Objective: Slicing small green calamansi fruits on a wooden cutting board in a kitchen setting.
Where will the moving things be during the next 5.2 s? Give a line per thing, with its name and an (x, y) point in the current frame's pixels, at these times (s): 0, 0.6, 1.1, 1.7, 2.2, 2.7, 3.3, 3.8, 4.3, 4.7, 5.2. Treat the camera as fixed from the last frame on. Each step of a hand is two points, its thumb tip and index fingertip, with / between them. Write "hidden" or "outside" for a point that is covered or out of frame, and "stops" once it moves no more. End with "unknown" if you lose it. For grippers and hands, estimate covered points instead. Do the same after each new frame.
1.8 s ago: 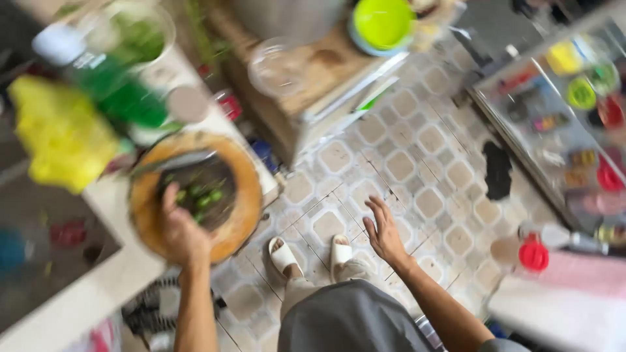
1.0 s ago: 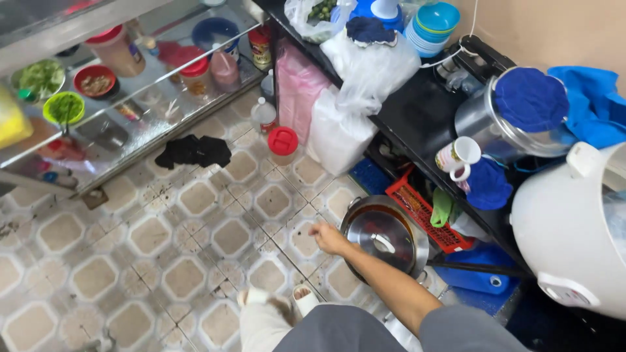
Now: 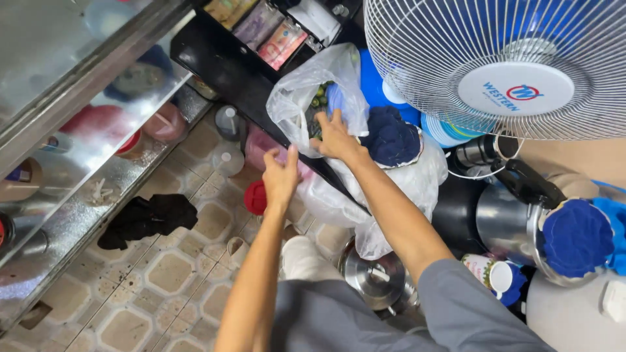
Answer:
clear plastic bag of calamansi: (316, 98) (317, 100) (322, 104) (326, 101) (325, 106) (322, 102) (328, 103) (322, 103) (322, 96) (318, 98) (301, 122)
handful of green calamansi: hidden hidden (341, 106) (354, 112) (352, 124) (356, 119) (353, 121) (348, 122) (349, 126) (324, 121) (320, 137)
small green calamansi: hidden hidden hidden hidden hidden hidden (301, 122) (292, 126) (292, 117) (287, 130) (249, 157)
left hand: (294, 147)/(278, 153) (295, 141)/(297, 136) (297, 131)/(281, 118) (313, 126)/(317, 115) (322, 129)/(316, 116) (312, 124)/(305, 120) (317, 125)/(309, 120) (306, 131)/(300, 120) (310, 109)/(303, 109) (298, 116)/(296, 118) (250, 148)/(243, 145)
right hand: (314, 140)/(318, 118) (314, 132)/(311, 110) (331, 102)/(335, 86) (354, 103)/(350, 99) (353, 117)/(350, 109) (367, 113)/(351, 104) (363, 116)/(348, 106) (360, 116)/(344, 105) (359, 119)/(343, 110) (331, 113)/(319, 107) (324, 131)/(313, 126)

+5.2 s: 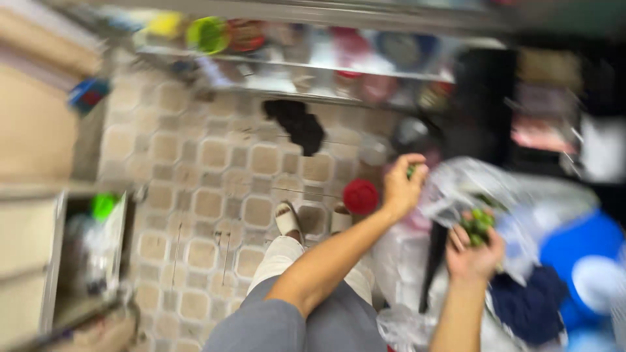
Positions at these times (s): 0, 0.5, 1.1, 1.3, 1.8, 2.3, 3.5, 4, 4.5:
handful of green calamansi: (476, 227) (219, 271) outside outside outside outside hidden hidden hidden
left hand: (420, 168)/(420, 160) (157, 320)/(160, 311) outside outside outside outside outside outside outside
right hand: (488, 229)/(483, 214) (220, 264)/(204, 261) outside outside outside outside outside outside outside

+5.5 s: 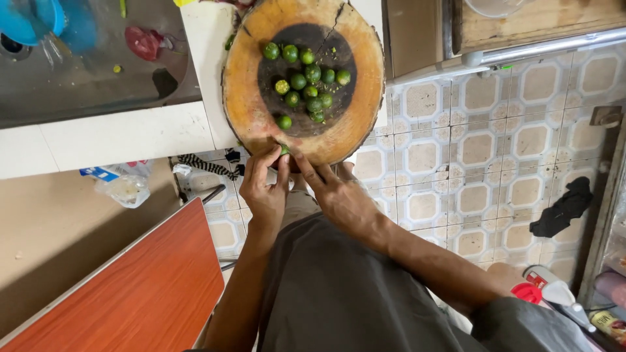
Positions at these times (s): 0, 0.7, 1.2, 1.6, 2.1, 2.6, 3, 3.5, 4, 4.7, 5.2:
steel kitchen knife: (303, 163) (321, 162) (313, 176) (315, 164) (292, 162) (286, 154) (284, 153) (283, 151) (292, 158) (363, 157) (348, 163)
small green calamansi: (284, 150) (263, 109) stops
small green calamansi: (284, 122) (284, 122) (254, 141) (261, 149) (269, 145) (269, 142) (268, 142) (268, 142) (248, 118) stops
left hand: (286, 151)/(280, 146) (273, 126)/(265, 108) (255, 150)/(249, 126) (266, 154)/(254, 138) (278, 148)/(266, 141) (276, 145)/(264, 139) (274, 145)/(264, 139) (276, 145)/(264, 137) (252, 121)/(242, 111) (324, 119)/(310, 105) (304, 161)/(302, 138)
right hand: (330, 192)/(309, 164) (340, 194)/(330, 165) (324, 201)/(307, 175) (323, 187)/(310, 160) (318, 191)/(295, 160) (310, 177)/(284, 149) (310, 178)/(283, 152) (309, 180)/(282, 148) (312, 184)/(292, 156) (360, 174)/(364, 152) (353, 187)/(352, 164)

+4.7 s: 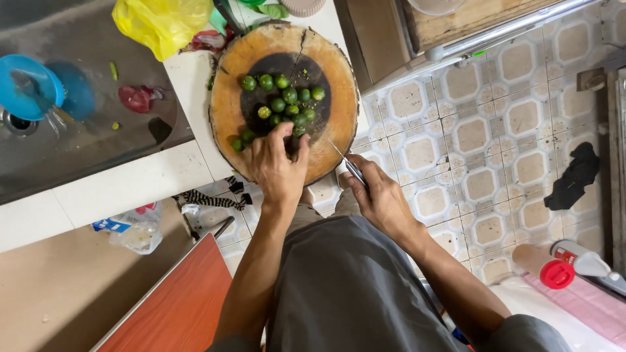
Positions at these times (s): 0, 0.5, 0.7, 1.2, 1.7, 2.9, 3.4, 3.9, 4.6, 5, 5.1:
steel kitchen knife: (347, 162) (334, 170) (328, 180) (318, 177) (315, 175) (312, 177) (312, 174) (309, 179) (323, 134) (281, 151) (300, 152)
small green calamansi: hidden (295, 167) (296, 173) (299, 170) (299, 169) (300, 170) (300, 168) (275, 146) (240, 114) stops
small green calamansi: hidden (283, 142) (283, 142) (283, 142) (283, 142) (283, 142) (283, 142) (283, 142) (283, 142) (259, 160) (269, 166)
left hand: (304, 135)/(288, 124) (293, 176)/(287, 156) (299, 178)/(284, 164) (300, 168)/(295, 162) (301, 168)/(296, 162) (305, 168)/(302, 164) (305, 167)/(299, 162) (270, 163)/(264, 157) (282, 149)/(274, 135) (265, 168)/(260, 150) (275, 173)/(269, 155)
right hand: (346, 178)/(345, 157) (342, 191)/(337, 171) (338, 197)/(328, 177) (341, 199)/(319, 178) (334, 197)/(313, 174) (336, 199)/(316, 177) (333, 197)/(314, 174) (335, 206)/(319, 185) (315, 160)/(322, 149) (288, 172)/(293, 165) (297, 170)/(301, 159)

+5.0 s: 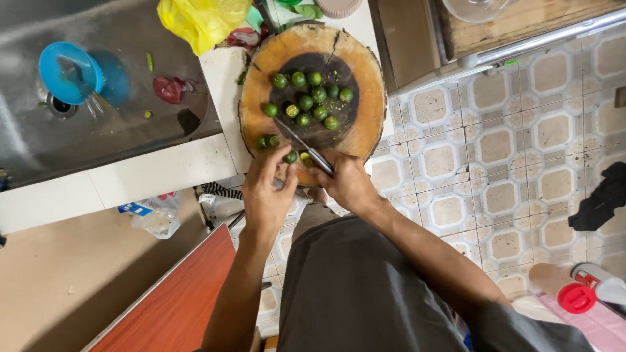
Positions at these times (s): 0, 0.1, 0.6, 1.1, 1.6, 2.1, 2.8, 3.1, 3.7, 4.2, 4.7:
steel kitchen knife: (308, 150) (328, 151) (364, 160) (352, 153) (344, 143) (353, 152) (364, 156) (380, 163) (378, 164) (360, 69) (355, 53)
small green calamansi: (270, 110) (270, 110) (270, 110) (270, 110) (270, 110) (270, 110) (271, 105) (318, 153) (252, 144) (203, 138) hidden
small green calamansi: (290, 156) (299, 164) (336, 149) (332, 141) (335, 139) (301, 136) (250, 131) (230, 130) (230, 130) (230, 130) (220, 134)
left hand: (293, 165)/(290, 147) (302, 170)/(299, 152) (337, 152)/(337, 143) (335, 145)/(332, 134) (336, 142)/(335, 132) (298, 141)/(296, 128) (271, 112)/(267, 94) (318, 156)/(316, 138) (276, 145)/(268, 131) (201, 144)/(199, 122) (228, 138)/(224, 121)
right hand: (314, 171)/(319, 164) (324, 170)/(328, 158) (379, 191)/(366, 163) (376, 185)/(355, 156) (367, 172)/(349, 144) (371, 178)/(355, 151) (368, 173)/(359, 148) (381, 180)/(374, 150) (384, 182)/(380, 154) (364, 95)/(371, 67) (366, 78)/(366, 53)

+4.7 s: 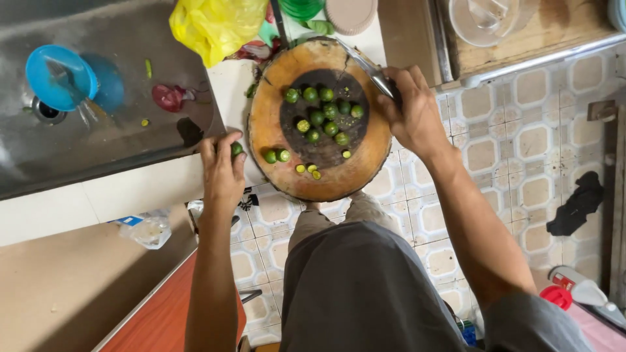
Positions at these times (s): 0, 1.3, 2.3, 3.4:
steel kitchen knife: (375, 74) (331, 131) (574, 239) (527, 292)
small green calamansi: (284, 155) hidden (462, 205) outside
small green calamansi: (270, 156) hidden (455, 206) outside
small green calamansi: hidden hidden (469, 223) outside
small green calamansi: (236, 149) (281, 152) (499, 233) outside
left hand: (241, 151)/(237, 134) (278, 157)/(273, 147) (474, 189)/(488, 202) outside
right hand: (385, 98)/(386, 75) (327, 163)/(340, 151) (565, 245)/(562, 237) (526, 287)/(520, 289)

